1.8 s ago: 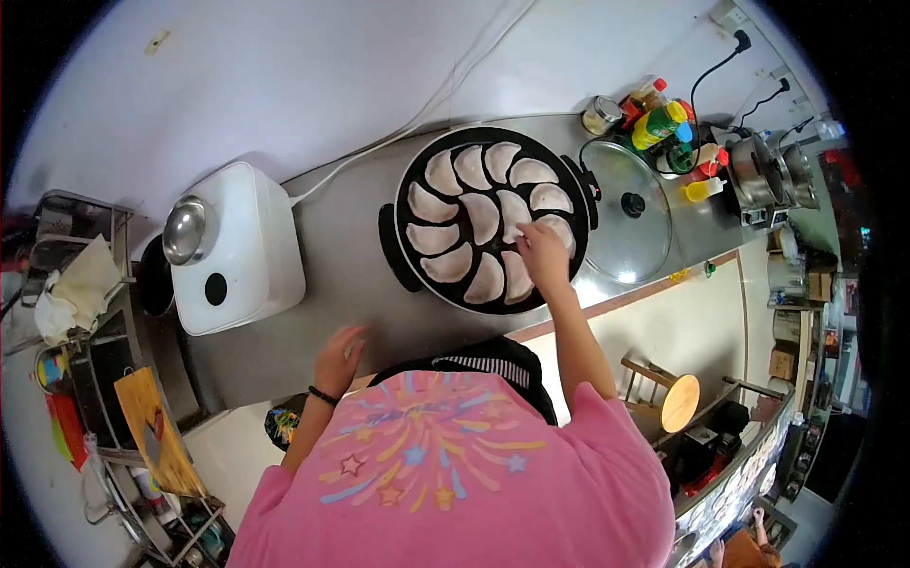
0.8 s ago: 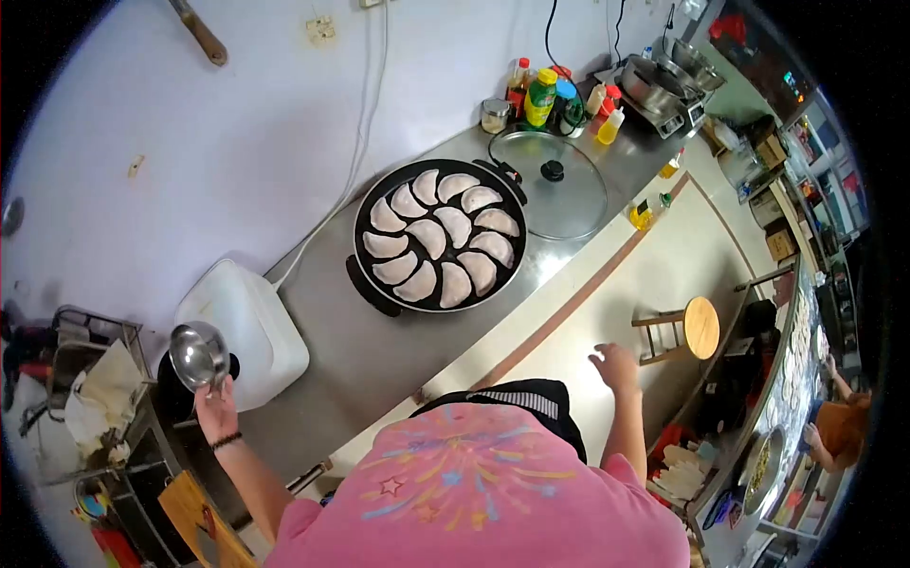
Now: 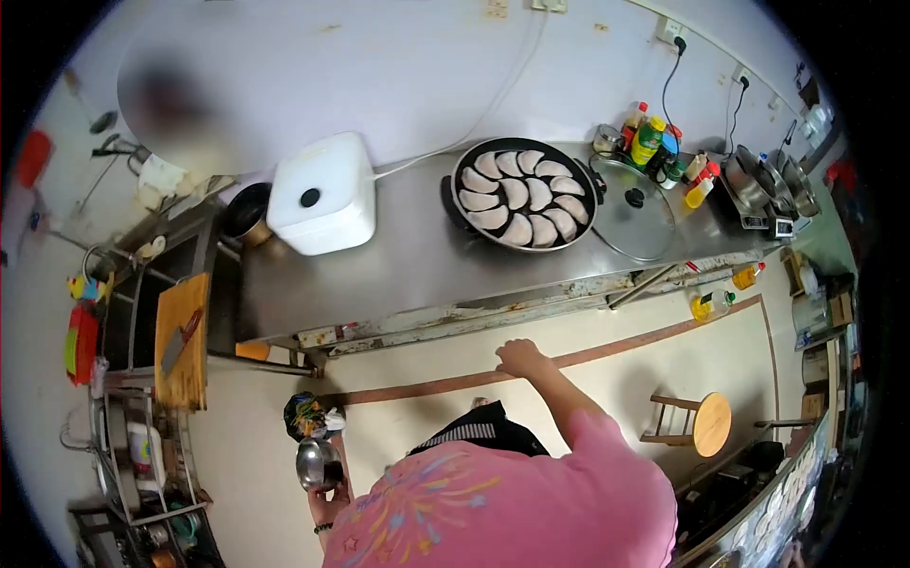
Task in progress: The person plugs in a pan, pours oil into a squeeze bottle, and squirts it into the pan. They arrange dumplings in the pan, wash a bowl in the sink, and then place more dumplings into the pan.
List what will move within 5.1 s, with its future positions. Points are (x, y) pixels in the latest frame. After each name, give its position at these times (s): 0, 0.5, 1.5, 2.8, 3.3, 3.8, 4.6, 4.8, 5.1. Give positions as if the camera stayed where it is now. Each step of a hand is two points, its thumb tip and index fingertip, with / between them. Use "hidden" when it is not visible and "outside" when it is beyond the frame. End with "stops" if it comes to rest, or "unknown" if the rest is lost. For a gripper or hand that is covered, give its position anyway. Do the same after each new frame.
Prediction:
small stainless steel bowl: (318, 464) outside (145, 494) (129, 314) (115, 313) (143, 303) (136, 306) stops
left hand: (315, 484)/(323, 481) outside (148, 509)/(156, 503) (124, 324)/(128, 324) (113, 319)/(107, 312) (144, 315)/(147, 313) (118, 289)/(116, 295) (126, 301)/(128, 299) (121, 327)/(124, 317)
right hand: (498, 371)/(503, 360) (315, 476)/(315, 462) (135, 395)/(136, 388) (121, 287)/(123, 278) (151, 310)/(146, 313) (133, 303)/(140, 299) (139, 312)/(144, 303) (132, 314)/(136, 315) (127, 306)/(138, 310)

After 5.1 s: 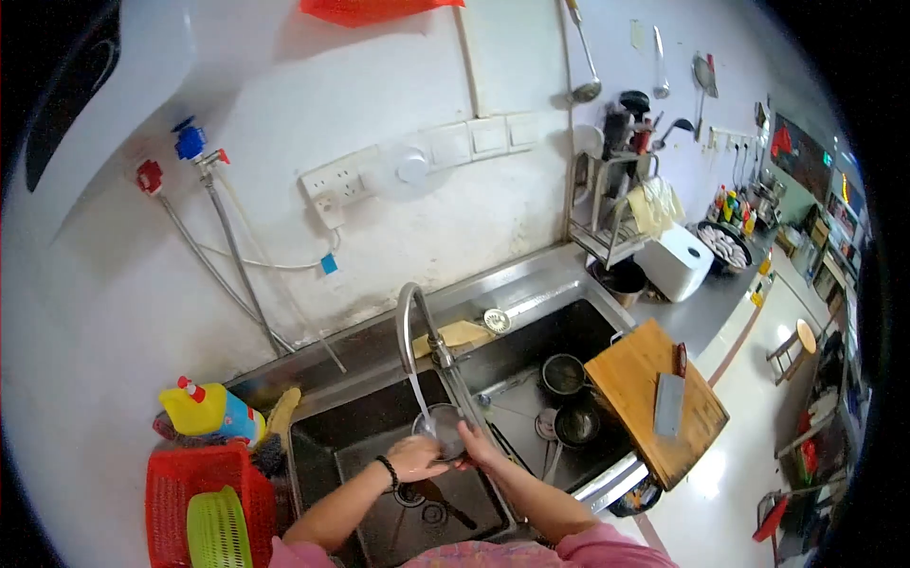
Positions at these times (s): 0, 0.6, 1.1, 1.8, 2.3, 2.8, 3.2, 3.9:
small stainless steel bowl: (442, 432) (416, 431) (418, 416) (435, 405) (421, 430) (347, 422) (429, 459) (430, 466)
left hand: (444, 466)/(440, 446) (419, 435)/(419, 433) (426, 428)/(427, 426) (421, 420)/(433, 416) (400, 433)/(421, 435) (345, 436)/(321, 424) (423, 471)/(429, 469) (428, 474)/(434, 478)
right hand: (455, 422)/(453, 433) (424, 449)/(436, 417) (414, 404)/(409, 399) (416, 389)/(423, 402) (413, 450)/(414, 440) (422, 459)/(428, 456) (456, 423)/(460, 401) (493, 437)/(495, 431)

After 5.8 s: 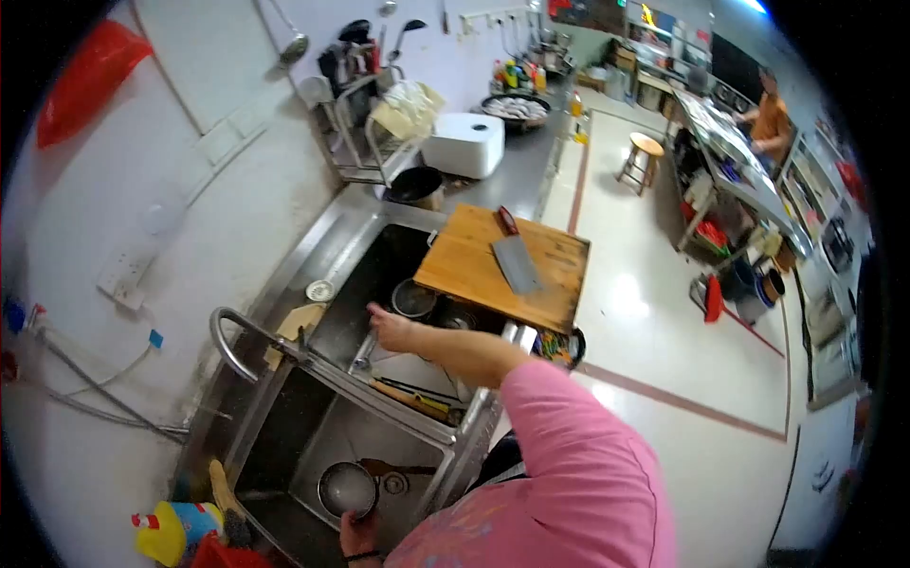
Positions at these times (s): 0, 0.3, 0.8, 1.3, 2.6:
small stainless steel bowl: (347, 490) (397, 484) (574, 371) (655, 259) (569, 124)
left hand: (351, 512)/(353, 500) (397, 506)/(404, 498) (575, 397)/(578, 389) (652, 270)/(653, 273) (567, 123)/(568, 128)
right hand: (372, 356)/(382, 345) (565, 374)/(562, 371) (689, 448)/(688, 450) (691, 436)/(689, 442) (632, 161)/(632, 164)

